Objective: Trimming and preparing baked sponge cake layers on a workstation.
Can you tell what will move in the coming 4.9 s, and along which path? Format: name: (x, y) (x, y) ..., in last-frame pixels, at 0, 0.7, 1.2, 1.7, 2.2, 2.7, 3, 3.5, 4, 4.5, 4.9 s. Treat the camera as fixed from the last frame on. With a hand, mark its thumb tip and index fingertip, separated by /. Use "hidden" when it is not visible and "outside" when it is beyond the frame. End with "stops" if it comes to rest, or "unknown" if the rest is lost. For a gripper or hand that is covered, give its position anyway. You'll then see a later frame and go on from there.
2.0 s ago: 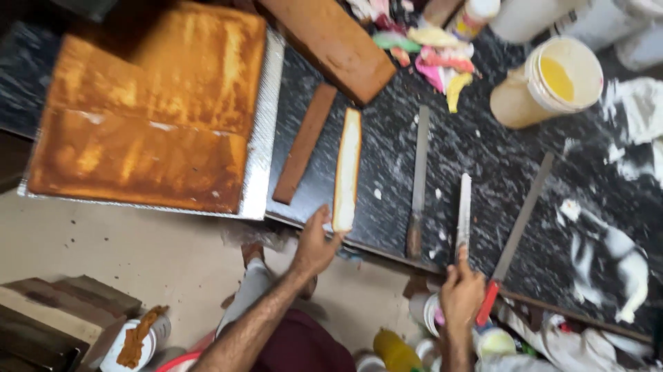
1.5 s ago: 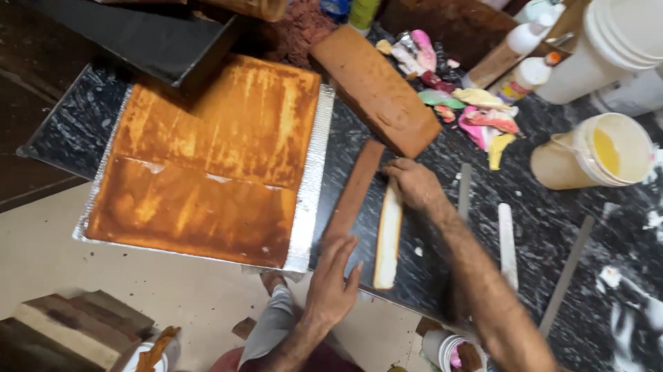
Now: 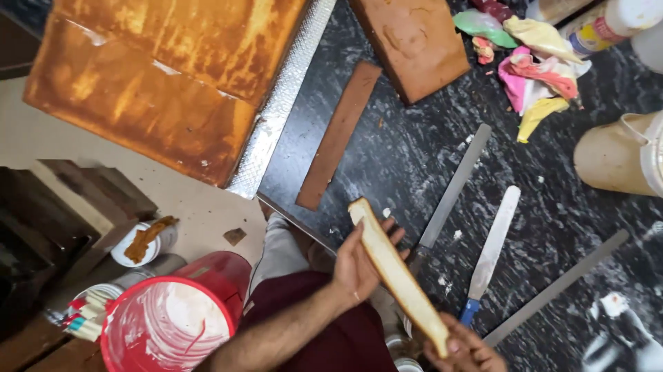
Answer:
pale sponge cake strip: (397, 277) (275, 159) (270, 104) (271, 90) (274, 88) (270, 85) (268, 91) (263, 83) (262, 108) (255, 130) (264, 111)
left hand: (359, 225)/(386, 222) (257, 70)/(303, 83) (233, 118)/(249, 95) (214, 148)/(242, 116) (213, 151)/(241, 120) (204, 141)/(237, 125) (200, 135)/(242, 117) (202, 130)/(240, 114) (223, 123)/(249, 87) (222, 134)/(248, 95) (204, 192)/(235, 172)
right hand: (451, 342)/(439, 320) (276, 242)/(282, 217) (248, 192)/(255, 175) (260, 159)/(276, 144) (235, 163)/(268, 137) (246, 163)/(268, 146) (252, 166)/(265, 150) (256, 111)/(279, 82) (283, 96)/(291, 72) (275, 101)/(284, 74) (274, 119)/(293, 92)

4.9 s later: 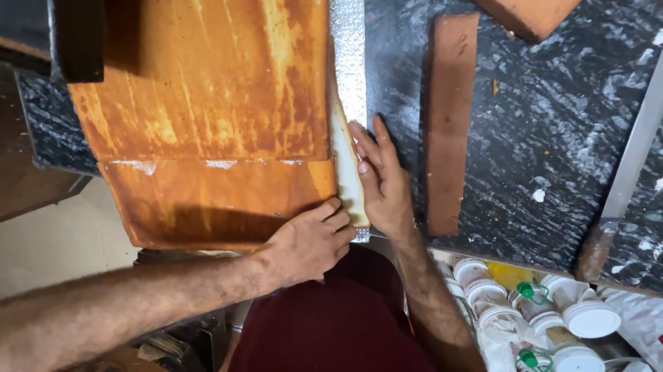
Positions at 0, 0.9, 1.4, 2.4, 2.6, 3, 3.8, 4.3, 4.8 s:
left hand: (320, 278)/(342, 240) (339, 261)/(350, 215) (333, 262)/(325, 213) (342, 108)/(316, 55) (349, 120)/(338, 65) (350, 115)/(331, 61) (362, 255)/(331, 202) (340, 286)/(331, 198) (306, 172)/(305, 119)
right hand: (364, 163)/(376, 119) (374, 197)/(392, 159) (345, 228)/(368, 182) (350, 94)/(373, 61) (368, 70)/(372, 43) (384, 95)/(373, 80) (380, 231)/(383, 199) (360, 213)/(374, 179) (340, 177)/(353, 156)

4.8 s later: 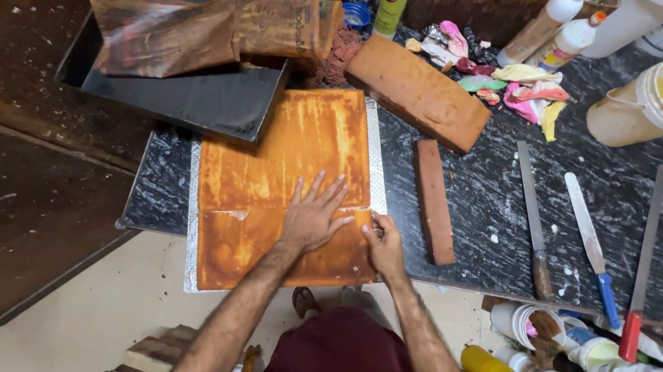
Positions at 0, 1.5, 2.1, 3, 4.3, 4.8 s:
narrow brown cake strip: (434, 202) (434, 202) (453, 202) (458, 206) hidden (311, 96)
brown baking liner sheet: (166, 39) (166, 39) (166, 39) (166, 39) (166, 39) (205, 50)
folded brown baking liners: (285, 28) (285, 28) (285, 28) (285, 28) (285, 28) (274, 11)
left hand: (351, 216)/(345, 183) (303, 236)/(267, 206) (389, 165)/(367, 129) (237, 228)/(227, 222) (173, 199)/(147, 185) (181, 37)/(167, 5)
right hand: (364, 225)/(368, 211) (337, 252)/(365, 208) (448, 233)/(476, 202) (457, 231)/(479, 206) (416, 105)/(425, 88) (330, 24)/outside

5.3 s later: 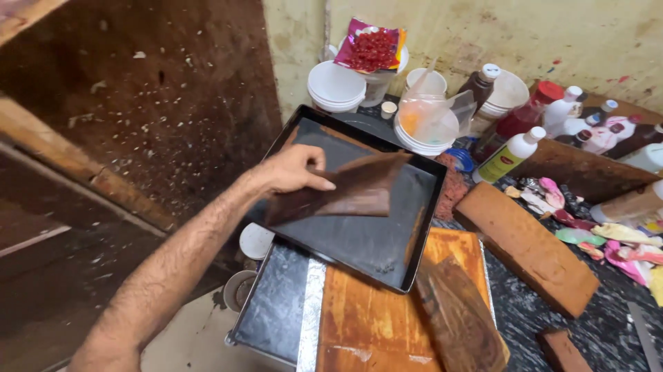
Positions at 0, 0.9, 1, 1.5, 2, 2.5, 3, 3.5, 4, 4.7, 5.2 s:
narrow brown cake strip: (565, 353) (565, 353) (565, 353) (565, 353) (565, 353) (565, 353) (565, 353) (565, 353) (565, 353) (565, 353) outside
wide brown cake slab: (526, 248) (526, 248) (526, 248) (529, 252) (528, 252) (517, 251) (597, 254) (354, 252) (334, 246) (290, 214) (295, 217)
black baking tray: (347, 212) (346, 198) (345, 195) (323, 198) (317, 208) (338, 249) (368, 247) (380, 232) (369, 235) (330, 200) (335, 206)
brown baking liner sheet: (342, 189) (346, 198) (344, 197) (331, 206) (326, 213) (353, 250) (370, 253) (386, 200) (379, 202) (353, 197) (358, 189)
folded brown baking liners: (461, 315) (465, 355) stops
left hand: (329, 189)/(313, 176) (277, 195)/(276, 186) (278, 201)/(275, 188) (267, 249)/(229, 245) (294, 260)/(254, 250) (301, 284)/(284, 271) (307, 276)/(289, 266) (278, 274)/(296, 246) (297, 251)/(284, 235) (275, 224)/(267, 214) (240, 341)/(232, 335)
right hand: (527, 368)/(539, 349) (404, 234)/(434, 210) (400, 238)/(436, 210) (582, 310)/(589, 309) outside/(595, 284) (563, 252)/(526, 236) (466, 229)/(436, 231) (383, 234)/(358, 252) (348, 211)/(352, 183) outside outside

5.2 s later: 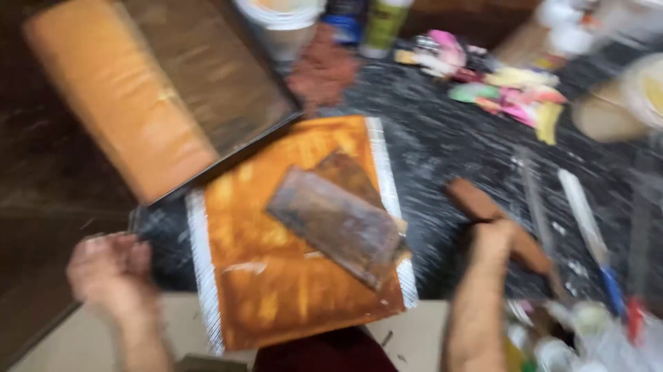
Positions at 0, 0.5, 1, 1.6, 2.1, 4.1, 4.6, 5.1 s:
narrow brown cake strip: (499, 225) (493, 159) (200, 104) (172, 114) (202, 103) hidden hidden hidden
blue-handled palette knife: (590, 238) (590, 238) (590, 238) (590, 238) (590, 238) (638, 309) outside outside
left hand: (95, 242)/(90, 240) (144, 332)/(142, 322) (136, 313)/(130, 303) (158, 238)/(140, 218) (198, 293)/(192, 276) unknown
right hand: (485, 223)/(476, 223) (516, 149)/(506, 146) (209, 101)/(217, 95) (192, 128)/(193, 111) (300, 297)/(319, 237) (622, 341)/(636, 319) outside outside

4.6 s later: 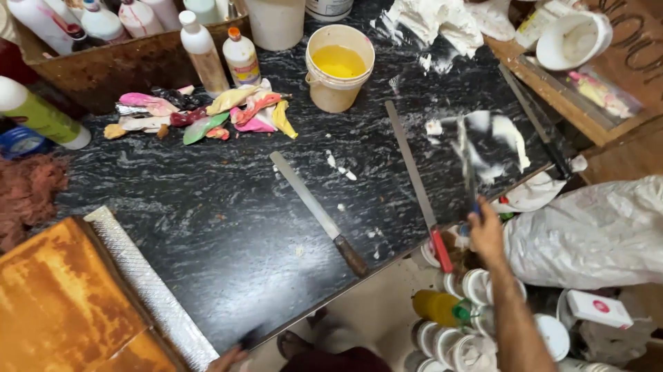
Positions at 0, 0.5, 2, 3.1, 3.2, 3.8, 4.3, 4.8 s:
large golden sheet cake on foil board: (73, 310) (73, 310) (73, 310) (40, 371) outside (22, 370) outside (85, 358)
blue-handled palette knife: (469, 181) (476, 145) (477, 177) hidden hidden hidden hidden hidden
long red-handled knife: (416, 184) (416, 184) (374, 194) (394, 160) (391, 157) (384, 165) stops
wooden-handled serrated knife: (319, 213) (319, 213) (319, 213) (319, 213) (319, 213) (288, 218) (277, 221) (241, 226)
right hand: (470, 212)/(477, 197) (474, 170)/(476, 162) (397, 234)/(399, 213) (414, 206)/(412, 189) (404, 201)/(403, 183) (318, 268)/(315, 239) (309, 271)/(309, 242) (265, 286)/(269, 272)

